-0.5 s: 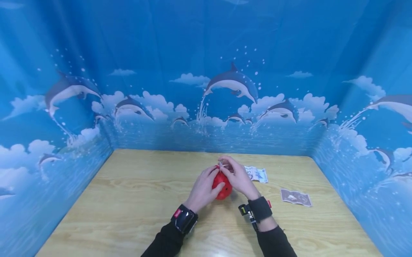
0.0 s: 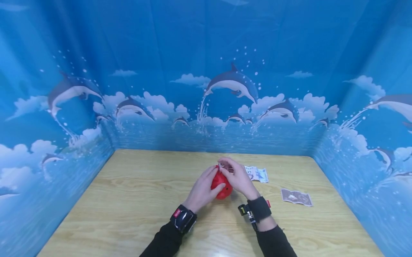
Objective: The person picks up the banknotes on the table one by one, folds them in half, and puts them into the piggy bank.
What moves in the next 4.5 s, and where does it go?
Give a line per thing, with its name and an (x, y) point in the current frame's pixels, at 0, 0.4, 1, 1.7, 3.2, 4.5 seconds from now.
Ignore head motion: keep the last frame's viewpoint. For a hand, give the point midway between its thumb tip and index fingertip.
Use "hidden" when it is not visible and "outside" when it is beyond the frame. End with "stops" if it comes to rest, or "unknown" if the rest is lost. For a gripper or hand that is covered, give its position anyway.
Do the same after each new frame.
right hand: (218, 165) (218, 165) (218, 167) (218, 168) (218, 171) (242, 170)

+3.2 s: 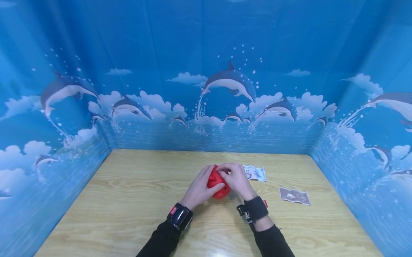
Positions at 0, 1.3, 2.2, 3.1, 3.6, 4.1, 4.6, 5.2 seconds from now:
blue and white banknote: (252, 173) (252, 173) (250, 172) (250, 174) (250, 177) (253, 180) (251, 181) (249, 187)
left hand: (219, 175) (219, 176) (228, 176) (243, 186) (251, 190) (252, 198) (250, 196) (252, 200)
right hand: (216, 171) (240, 169) (253, 174) (251, 179) (252, 183) (253, 185) (263, 179) (258, 178)

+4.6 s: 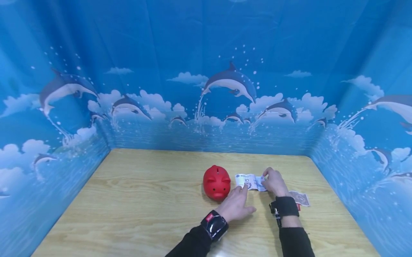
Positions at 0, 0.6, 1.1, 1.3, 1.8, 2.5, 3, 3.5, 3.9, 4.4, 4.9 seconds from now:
blue and white banknote: (251, 182) (249, 188) (249, 187) (249, 185) (250, 176) (253, 167) (249, 168) (248, 168) (245, 169) (237, 170) (227, 170)
left hand: (250, 196) (252, 201) (251, 201) (250, 196) (251, 187) (249, 175) (245, 173) (246, 173) (243, 172) (232, 168) (222, 167)
right hand: (262, 180) (258, 179) (254, 182) (254, 179) (253, 168) (254, 160) (248, 159) (248, 159) (244, 160) (236, 163) (232, 161)

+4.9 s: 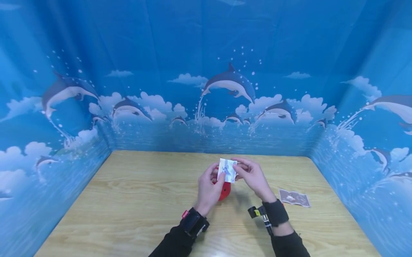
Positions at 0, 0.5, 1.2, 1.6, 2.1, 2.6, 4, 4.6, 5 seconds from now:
blue and white banknote: (227, 171) (225, 170) (228, 168) (227, 165) (225, 165) (223, 165) (222, 167) (220, 163) (222, 162)
right hand: (232, 162) (229, 162) (229, 161) (229, 161) (228, 161) (226, 163) (220, 163) (215, 164) (218, 162)

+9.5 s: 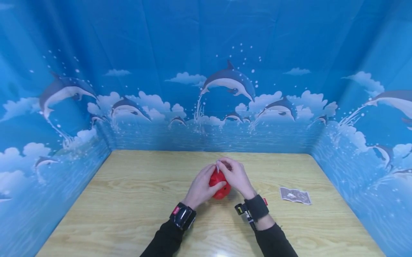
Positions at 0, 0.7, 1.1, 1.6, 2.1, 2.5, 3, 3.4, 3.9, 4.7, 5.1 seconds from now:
right hand: (216, 162) (216, 162) (216, 163) (215, 165) (214, 168) (215, 170) (215, 171) (215, 172) (217, 170) (233, 171) (249, 169)

